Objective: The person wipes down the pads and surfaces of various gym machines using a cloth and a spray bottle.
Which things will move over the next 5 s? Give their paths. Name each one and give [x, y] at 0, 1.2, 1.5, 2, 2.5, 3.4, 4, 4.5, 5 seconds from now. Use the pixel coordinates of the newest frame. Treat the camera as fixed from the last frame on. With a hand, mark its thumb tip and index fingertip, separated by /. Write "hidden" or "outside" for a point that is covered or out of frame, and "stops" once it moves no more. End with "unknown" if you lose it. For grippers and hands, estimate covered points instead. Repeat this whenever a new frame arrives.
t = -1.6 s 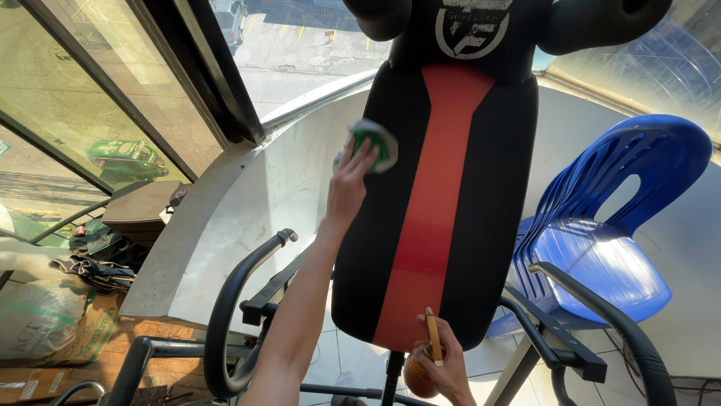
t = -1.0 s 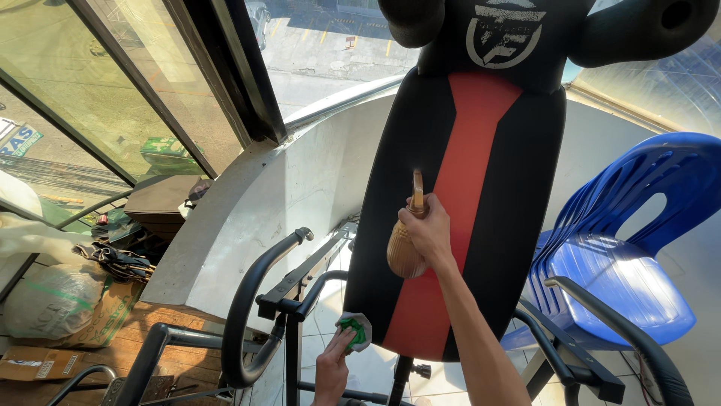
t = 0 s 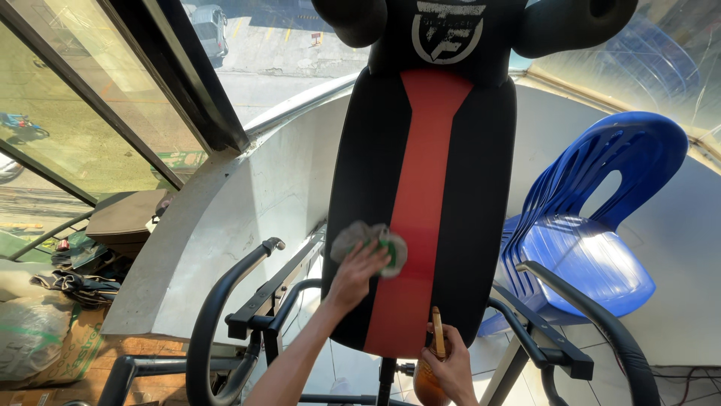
green and grey cleaning cloth: [374, 248] [352, 345] [322, 366] [352, 226] [348, 361] [334, 350] [337, 307] [372, 265] [372, 260]
amber spray bottle: [431, 365] [403, 339] [370, 324] [398, 345] [425, 384] [437, 401] outside outside outside
left hand: [364, 265]/[390, 255] [348, 359]/[370, 348] [318, 388]/[325, 364] [360, 247]/[360, 229] [339, 373]/[360, 365] [330, 372]/[339, 347] [308, 309]/[325, 299] [395, 278]/[383, 251] [392, 265]/[382, 244]
right hand: [422, 349]/[429, 327] [392, 322]/[398, 303] [355, 309]/[365, 299] [386, 335]/[392, 317] [415, 372]/[417, 350] [427, 389]/[423, 360] [433, 397]/[430, 370] [449, 395]/[448, 369] [452, 399]/[451, 370]

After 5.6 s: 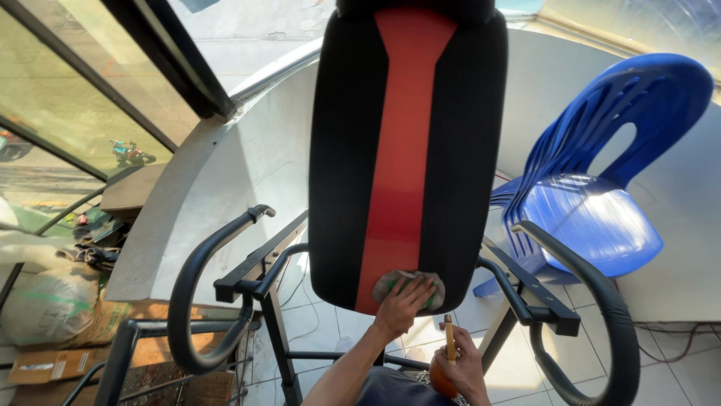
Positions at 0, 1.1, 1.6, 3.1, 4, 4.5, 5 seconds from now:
green and grey cleaning cloth: [410, 290] [435, 299] [481, 155] [428, 326] outside [589, 267] [601, 267]
amber spray bottle: [446, 363] [462, 376] [459, 385] outside outside outside outside
left hand: [411, 300]/[435, 287] [431, 314]/[460, 309] [492, 176]/[503, 151] [428, 320]/[431, 322] outside [597, 252]/[585, 269] [606, 247]/[592, 269]
right hand: [437, 353]/[438, 327] [455, 364]/[463, 339] [451, 373]/[459, 347] outside outside unknown

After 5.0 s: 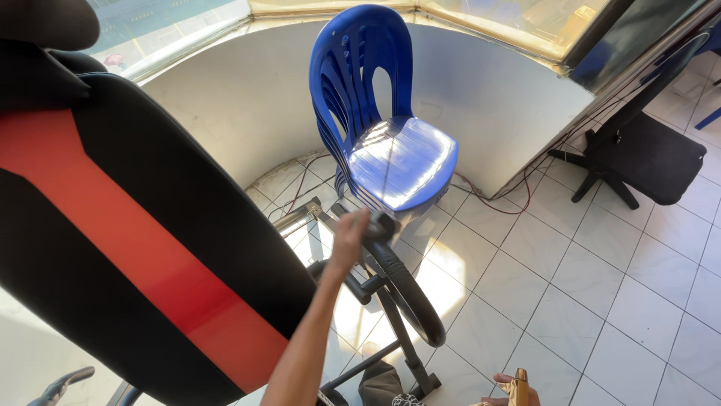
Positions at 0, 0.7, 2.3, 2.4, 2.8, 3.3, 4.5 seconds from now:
green and grey cleaning cloth: [379, 226] [372, 261] [444, 349] [429, 353] [219, 365] [102, 390] outside
amber spray bottle: [517, 390] outside outside outside [383, 373] [126, 319] [146, 251]
left hand: [368, 210]/[378, 229] [368, 245]/[372, 230] [433, 349]/[450, 332] [407, 354]/[423, 340] [184, 360]/[219, 329] [59, 400]/[101, 359] outside
right hand: [487, 401]/[499, 381] outside/[494, 403] outside/[528, 384] unknown

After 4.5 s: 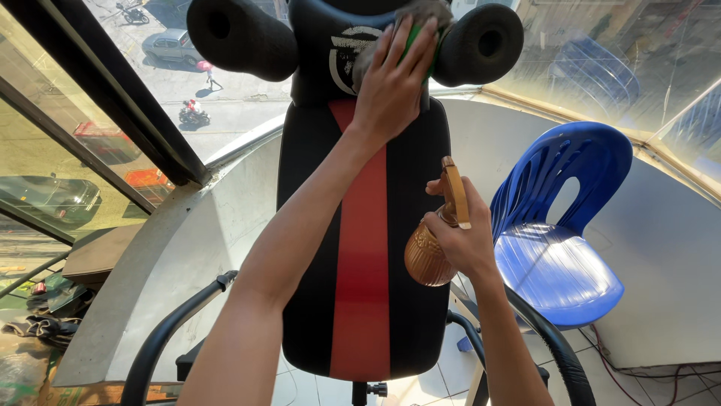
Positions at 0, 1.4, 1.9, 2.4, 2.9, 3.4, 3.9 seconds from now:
green and grey cleaning cloth: [412, 41] outside outside [389, 22] outside outside [162, 350]
amber spray bottle: [435, 235] [450, 282] [455, 281] [402, 314] [309, 392] outside [277, 398]
left hand: [406, 63]/[433, 32] outside unknown
right hand: [427, 216]/[431, 187] [440, 263]/[445, 236] [443, 265]/[449, 237] [391, 299]/[382, 275] [292, 389]/[275, 374] outside [263, 391]/[248, 373]

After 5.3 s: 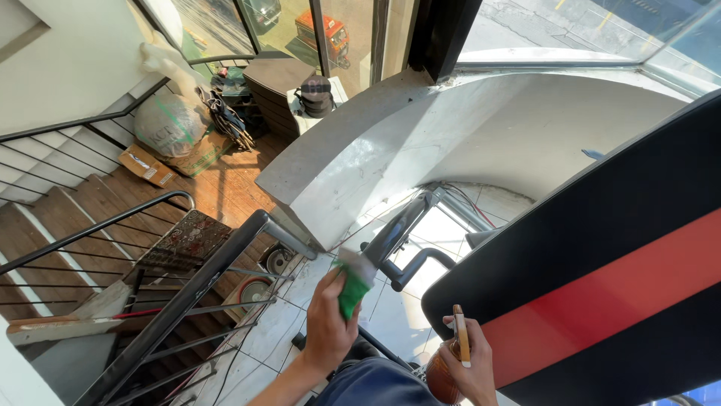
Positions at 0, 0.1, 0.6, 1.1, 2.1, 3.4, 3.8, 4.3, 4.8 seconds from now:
green and grey cleaning cloth: [354, 282] [330, 310] [351, 277] [376, 282] [363, 293] outside outside outside outside
amber spray bottle: [449, 363] [446, 365] [427, 364] [436, 375] [442, 382] [413, 395] outside outside outside
left hand: [359, 302]/[345, 279] [337, 320]/[327, 300] [357, 286]/[356, 292] [356, 296]/[365, 282] [357, 299]/[363, 285] outside outside outside outside
right hand: [444, 348]/[443, 325] [443, 349]/[442, 326] [420, 354]/[418, 328] [429, 363]/[431, 340] [434, 368]/[434, 344] [400, 387]/[389, 364] outside outside outside

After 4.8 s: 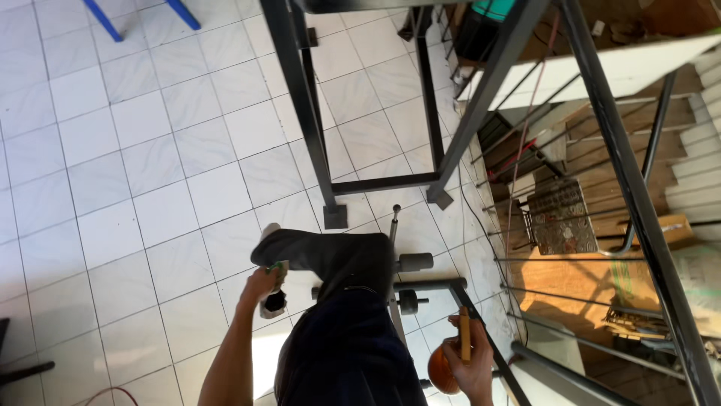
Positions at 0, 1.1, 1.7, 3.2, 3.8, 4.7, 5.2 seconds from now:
green and grey cleaning cloth: [274, 291] [142, 181] outside outside outside outside outside
amber spray bottle: [451, 356] outside outside outside outside outside outside
left hand: [276, 268]/[272, 278] [140, 160]/[141, 174] outside outside outside outside outside
right hand: [448, 344]/[451, 321] outside outside outside outside outside outside

